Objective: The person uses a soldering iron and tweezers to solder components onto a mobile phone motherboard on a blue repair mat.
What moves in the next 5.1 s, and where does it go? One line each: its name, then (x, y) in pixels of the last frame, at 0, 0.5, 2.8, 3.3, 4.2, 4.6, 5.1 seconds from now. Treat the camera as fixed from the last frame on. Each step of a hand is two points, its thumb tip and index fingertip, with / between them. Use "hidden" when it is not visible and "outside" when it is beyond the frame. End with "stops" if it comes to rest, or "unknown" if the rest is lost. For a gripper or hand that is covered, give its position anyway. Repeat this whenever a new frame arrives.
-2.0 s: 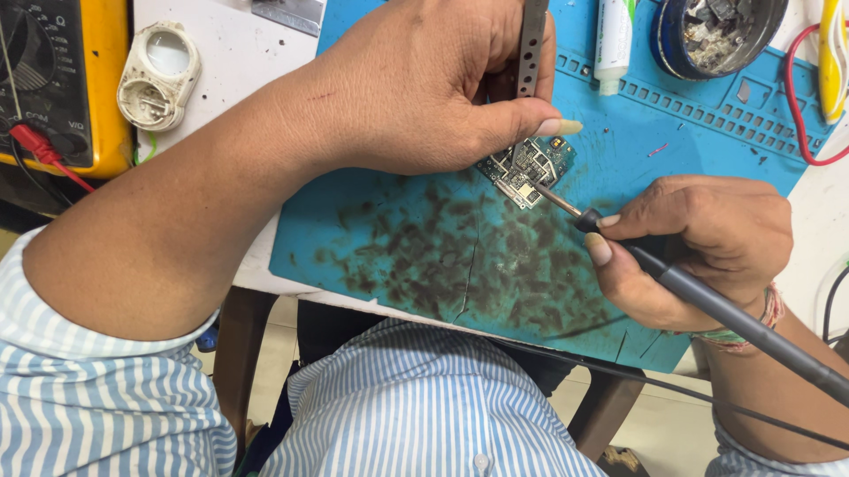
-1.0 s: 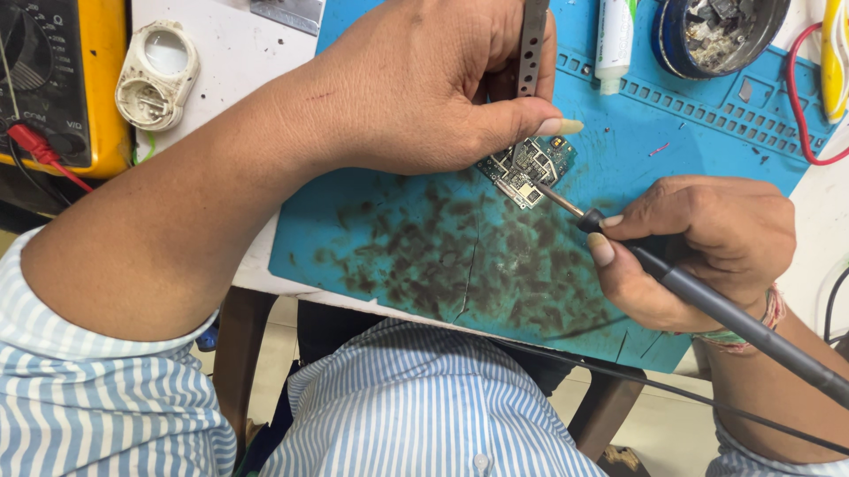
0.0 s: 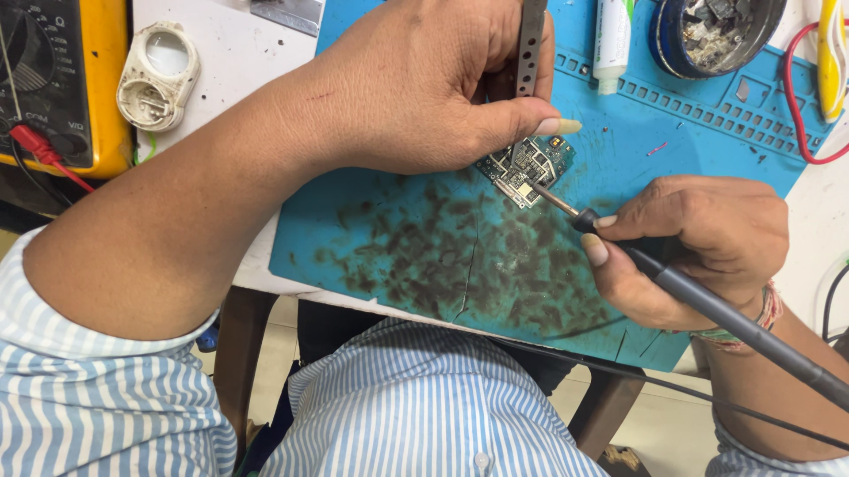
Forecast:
dark gray soldering iron: (686, 289) (682, 290) (579, 246) (655, 270) (688, 293) stops
perforated metal tweezers: (527, 66) (526, 68) outside (518, 20) (530, 61) (532, 65) (530, 56)
phone motherboard: (525, 170) (525, 170) (551, 158) stops
left hand: (551, 123)/(514, 107) (546, 122)/(526, 100) outside (565, 61)/(525, 76) (550, 121)/(525, 111) (552, 125)/(526, 115) (559, 111)/(527, 97)
right hand: (594, 228)/(624, 225) (589, 233)/(618, 226) (545, 199)/(593, 160) (610, 219)/(629, 181) (587, 231)/(620, 220) stops

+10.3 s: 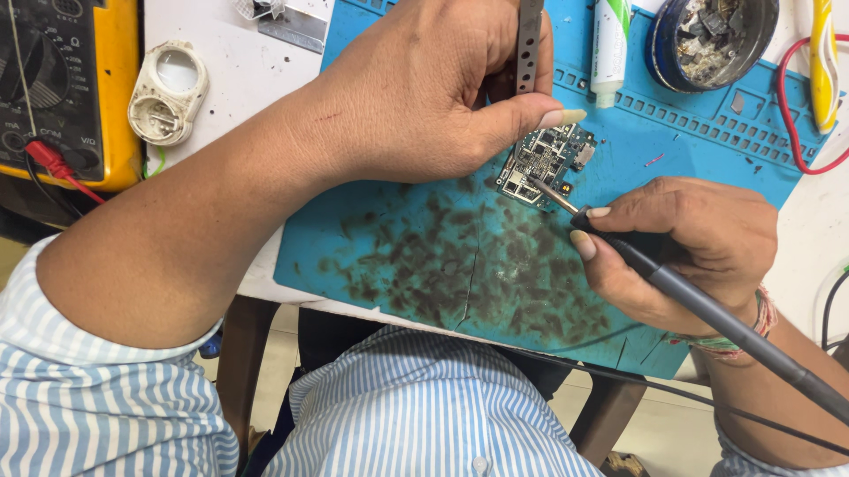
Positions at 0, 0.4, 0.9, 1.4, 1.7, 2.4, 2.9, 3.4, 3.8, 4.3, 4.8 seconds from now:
dark gray soldering iron: (682, 290) (682, 291) (680, 291) (692, 294) (625, 248) (590, 268) (690, 273) (650, 299) (642, 299) stops
perforated metal tweezers: (527, 65) (527, 65) (525, 65) (523, 63) (514, 21) (544, 3) (508, 23) (522, 58) stops
left hand: (552, 114)/(523, 97) (553, 114)/(522, 102) (553, 116)/(519, 103) (556, 113)/(514, 104) (552, 50)/(534, 58) (568, 72)/(532, 63) (542, 92)/(510, 88) (529, 136)/(500, 117) stops
right hand: (584, 230)/(613, 221) (585, 232)/(613, 223) (582, 232)/(614, 224) (593, 233)/(617, 212) (535, 223)/(606, 134) (521, 245)/(580, 175) (621, 209)/(639, 181) (551, 247)/(572, 233) stops

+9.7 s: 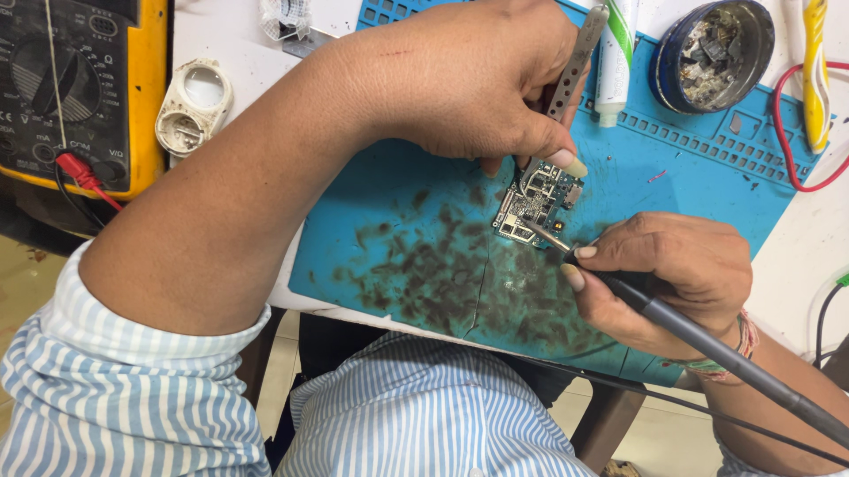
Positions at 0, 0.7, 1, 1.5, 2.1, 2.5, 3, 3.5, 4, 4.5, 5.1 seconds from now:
dark gray soldering iron: (670, 321) (671, 321) (673, 321) (674, 320) (671, 323) (673, 323) (712, 316) (629, 271) (627, 273) (748, 301) (706, 319)
perforated metal tweezers: (565, 89) (566, 87) (565, 88) (564, 88) (566, 88) (567, 90) (568, 64) (569, 68) (567, 66) (569, 86) (570, 80)
phone motherboard: (536, 204) (536, 204) (536, 204) (536, 204) (536, 204) (536, 204) (536, 204) (557, 188) (536, 196) stops
left hand: (563, 160)/(538, 137) (565, 156)/(537, 138) (563, 157)/(537, 137) (564, 157)/(539, 137) (565, 158)/(536, 139) (562, 160)/(534, 140) (600, 121)/(555, 120) (597, 122)/(548, 120) (603, 132)/(560, 123) (574, 159)/(548, 137) (572, 157)/(544, 129)
right hand: (575, 266)/(597, 257) (575, 265)/(597, 257) (577, 264)/(598, 257) (578, 261)/(599, 254) (575, 271)/(596, 262) (577, 264)/(598, 257) (585, 256)/(632, 209) (583, 215)/(634, 180) (570, 236)/(629, 187) (668, 231)/(693, 219) (617, 260)/(640, 255)

